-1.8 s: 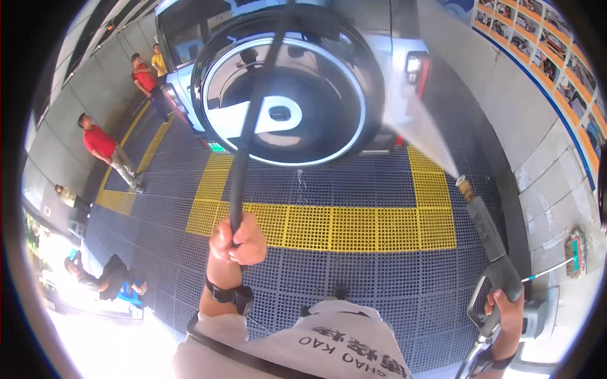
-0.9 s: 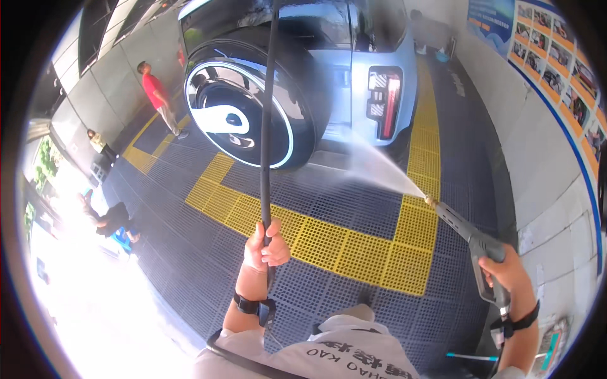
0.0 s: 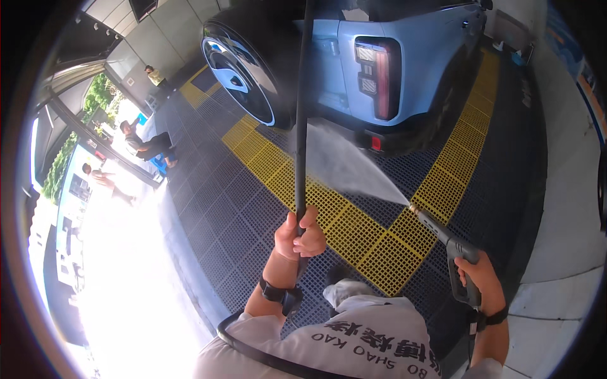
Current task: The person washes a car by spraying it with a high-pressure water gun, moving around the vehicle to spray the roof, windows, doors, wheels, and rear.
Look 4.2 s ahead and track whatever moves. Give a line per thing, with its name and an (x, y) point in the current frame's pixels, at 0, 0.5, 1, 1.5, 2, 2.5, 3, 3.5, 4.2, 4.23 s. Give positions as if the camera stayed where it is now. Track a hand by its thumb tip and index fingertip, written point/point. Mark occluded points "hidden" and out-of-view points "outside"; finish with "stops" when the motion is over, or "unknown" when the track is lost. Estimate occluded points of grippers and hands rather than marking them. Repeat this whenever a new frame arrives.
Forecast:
gray high-pressure water gun: (453, 246) (533, 201) hidden hidden hidden (566, 86) (537, 70) (517, 71) (528, 96) (529, 95)
black pressure hose: (301, 171) (414, 156) (463, 127) (468, 134) (470, 144) (475, 127) (482, 110) (517, 107) (515, 101) (514, 99)
left hand: (286, 213)/(299, 229) (394, 233)/(404, 251) (471, 202)/(474, 215) (477, 224)/(484, 227) (480, 208)/(485, 210) (488, 179)/(492, 181) (501, 148)/(506, 148) (547, 148)/(547, 147) (549, 148)/(537, 144) (548, 148)/(536, 143)
right hand: (460, 259)/(463, 262) (542, 225)/(540, 224) unknown

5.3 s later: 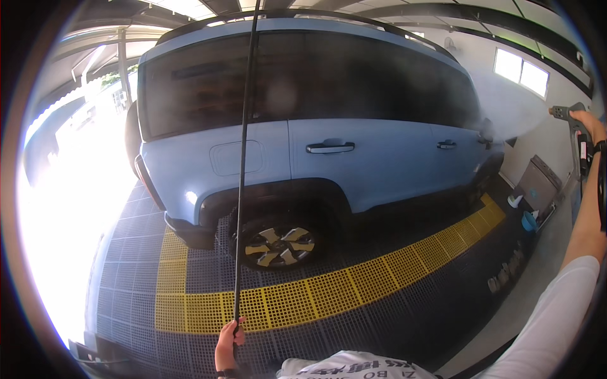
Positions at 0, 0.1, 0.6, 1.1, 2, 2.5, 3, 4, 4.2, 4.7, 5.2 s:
gray high-pressure water gun: (574, 116) (578, 140) (476, 160) (510, 191) (463, 245) (461, 254) (513, 240) (535, 212) (542, 206) (540, 202) (538, 198)
black pressure hose: (239, 237) (252, 236) (252, 232) (284, 244) (339, 228) (375, 206) (425, 202) (471, 187) (480, 187) (494, 180) (503, 181)
left hand: (232, 320)/(243, 320) (241, 319)/(251, 319) (242, 310)/(252, 311) (265, 319)/(274, 321) (328, 287)/(333, 296) (384, 264)/(389, 272) (438, 252)/(443, 259) (488, 230)/(490, 232) (497, 229)/(499, 232) (509, 216)/(510, 218) (514, 209)/(516, 212)
right hand: (570, 110)/(572, 117) (573, 127)/(575, 136) (487, 177)/(489, 168) (508, 204)/(511, 206) (460, 253)/(460, 255) (468, 259)/(468, 262) (511, 246)/(511, 249) (539, 216)/(539, 216) (543, 212)/(543, 213) (543, 206)/(542, 207) (541, 200)/(540, 201)

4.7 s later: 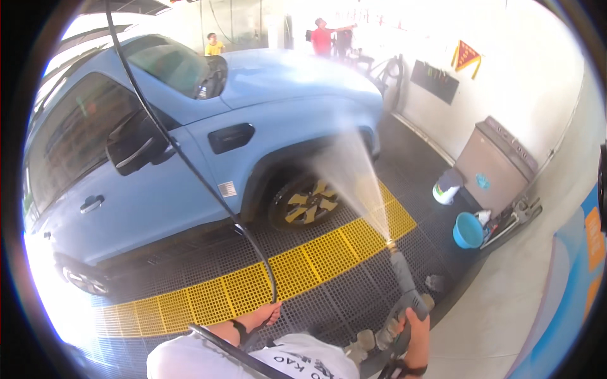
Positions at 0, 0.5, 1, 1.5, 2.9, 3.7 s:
gray high-pressure water gun: (408, 292) (433, 252) (451, 213) (459, 191) (460, 121) (434, 80)
black pressure hose: (234, 218) (283, 211) (329, 205) (354, 191) (401, 114) (393, 94)
left hand: (280, 303)/(273, 312) (328, 278)/(326, 289) (363, 247)/(367, 256) (382, 216)/(397, 224) (420, 125)/(426, 134) (404, 96)/(410, 102)
right hand: (407, 314)/(406, 311) (440, 261)/(439, 262) (452, 224)/(451, 224) (468, 193)/(467, 192) (468, 119)/(465, 117) (440, 84)/(437, 82)

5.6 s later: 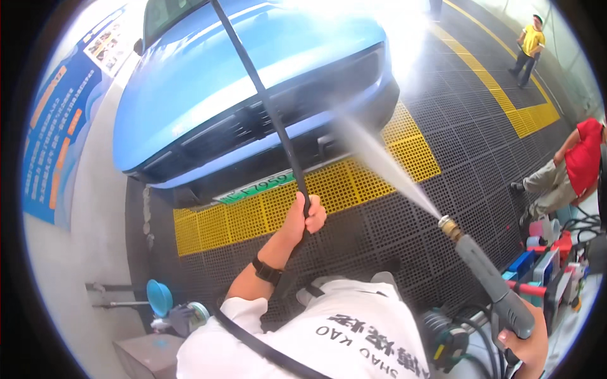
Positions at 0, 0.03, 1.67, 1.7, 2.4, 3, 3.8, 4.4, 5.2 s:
gray high-pressure water gun: (501, 296) (511, 286) (490, 24) (489, 22) (455, 9) outside (559, 77) (563, 69) (587, 121)
black pressure hose: (287, 147) (291, 145) (389, 21) (389, 21) (503, 0) (547, 64) (567, 82) (549, 72) (579, 128)
left hand: (296, 191)/(309, 215) (301, 188)/(313, 212) (423, 73)/(411, 76) (424, 66)/(409, 67) (530, 27)/(519, 11) (547, 52)/(538, 46) (560, 66)/(564, 75) (555, 64)/(557, 71) (587, 120)/(587, 127)
right hand: (498, 336)/(514, 300) (517, 320)/(530, 287) (500, 33)/(495, 32) (497, 30)/(494, 29) (455, 9)/(455, 11) outside (553, 69)/(554, 83) (571, 71)/(569, 73) (594, 125)/(590, 126)

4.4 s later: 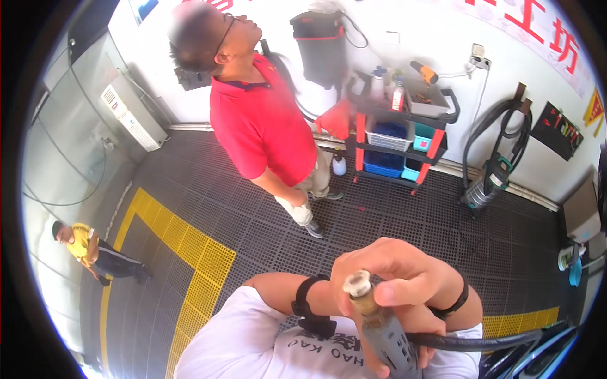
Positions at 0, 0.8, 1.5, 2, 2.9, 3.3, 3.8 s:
gray high-pressure water gun: (389, 341) (411, 163) (460, 81) (460, 78) (469, 90) (461, 81) (464, 92)
black pressure hose: (469, 343) (471, 199) (486, 130) (498, 126) (500, 136) (499, 128) (492, 143)
left hand: (371, 369)/(417, 344) (402, 159)/(425, 162) (417, 94)/(426, 105) (431, 66)/(434, 72) (460, 85)/(455, 81) (444, 62)/(441, 65) (449, 76)/(446, 76)
right hand: (383, 310)/(340, 306) (374, 120)/(360, 138) (463, 75)/(449, 86) (470, 73)/(454, 81) (465, 93)/(445, 78) (465, 74)/(456, 83) (455, 83)/(444, 85)

